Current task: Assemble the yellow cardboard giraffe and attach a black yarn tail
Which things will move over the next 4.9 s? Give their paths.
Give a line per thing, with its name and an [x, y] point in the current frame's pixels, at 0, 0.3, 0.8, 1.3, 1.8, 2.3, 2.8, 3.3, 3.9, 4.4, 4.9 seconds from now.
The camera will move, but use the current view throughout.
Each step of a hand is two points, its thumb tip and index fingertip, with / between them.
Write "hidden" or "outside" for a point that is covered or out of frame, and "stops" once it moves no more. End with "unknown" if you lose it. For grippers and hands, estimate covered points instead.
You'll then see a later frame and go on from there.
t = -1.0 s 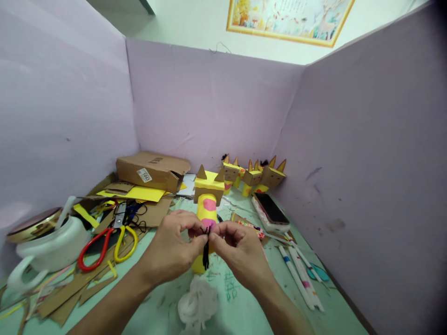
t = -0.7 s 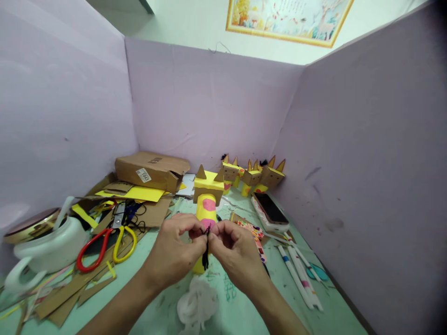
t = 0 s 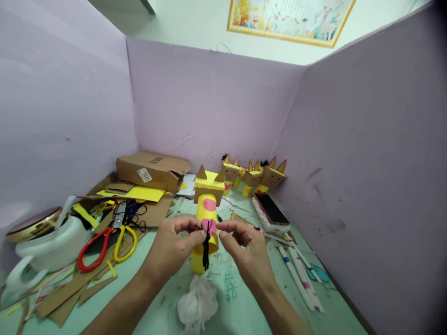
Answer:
left hand: [206, 231]/[206, 237] [205, 233]/[206, 240] [203, 233]/[205, 239] [204, 233]/[205, 240] [202, 235]/[200, 245] [198, 233]/[197, 239] [203, 235]/[200, 242] [205, 236]/[206, 242] [202, 234]/[200, 246] [200, 231]/[200, 241] [204, 230]/[205, 241]
right hand: [220, 232]/[214, 229] [213, 236]/[210, 241] [214, 236]/[213, 242] [212, 237]/[208, 242] [211, 238]/[208, 243] [213, 236]/[212, 240] [212, 236]/[207, 238] [211, 237]/[207, 241] [210, 238]/[207, 243] [216, 234]/[215, 238] [213, 233]/[206, 232]

